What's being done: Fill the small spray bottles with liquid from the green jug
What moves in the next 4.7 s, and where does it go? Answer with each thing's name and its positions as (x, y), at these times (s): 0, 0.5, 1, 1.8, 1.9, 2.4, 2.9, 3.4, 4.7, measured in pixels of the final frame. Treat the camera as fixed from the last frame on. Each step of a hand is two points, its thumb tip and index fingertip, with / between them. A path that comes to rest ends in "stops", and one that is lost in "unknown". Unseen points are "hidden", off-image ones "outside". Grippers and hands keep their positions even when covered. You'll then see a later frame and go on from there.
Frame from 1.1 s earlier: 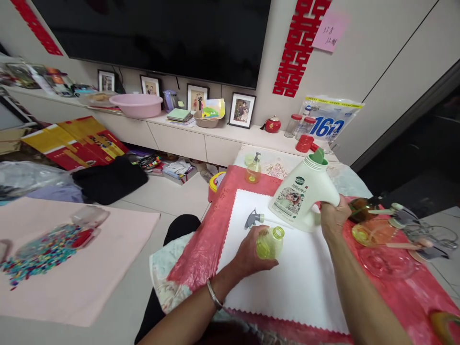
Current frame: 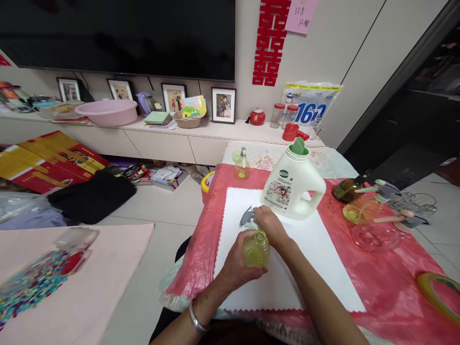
gray trigger spray head: (248, 218) (321, 201) (297, 198) (261, 223) (261, 223) (263, 227) (265, 230) stops
right hand: (258, 220)/(255, 216) (321, 217)/(319, 209) (296, 214)/(297, 200) (267, 236)/(261, 223) (266, 237)/(260, 224) (265, 241)/(263, 226) (262, 243)/(264, 226) (264, 243)/(264, 227) (264, 238)/(262, 230)

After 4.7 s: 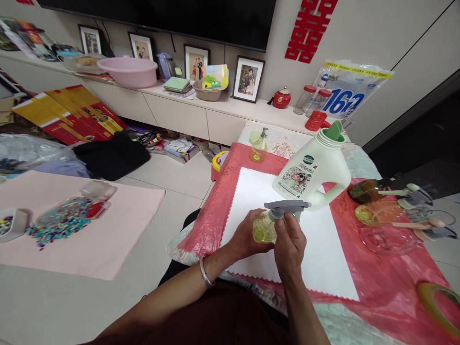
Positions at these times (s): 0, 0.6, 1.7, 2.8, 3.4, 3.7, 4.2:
right hand: (277, 218)/(275, 211) (275, 219)/(275, 211) (284, 220)/(281, 215) (277, 223)/(274, 207) (276, 222)/(274, 197) (273, 225)/(281, 187) (273, 224)/(283, 189)

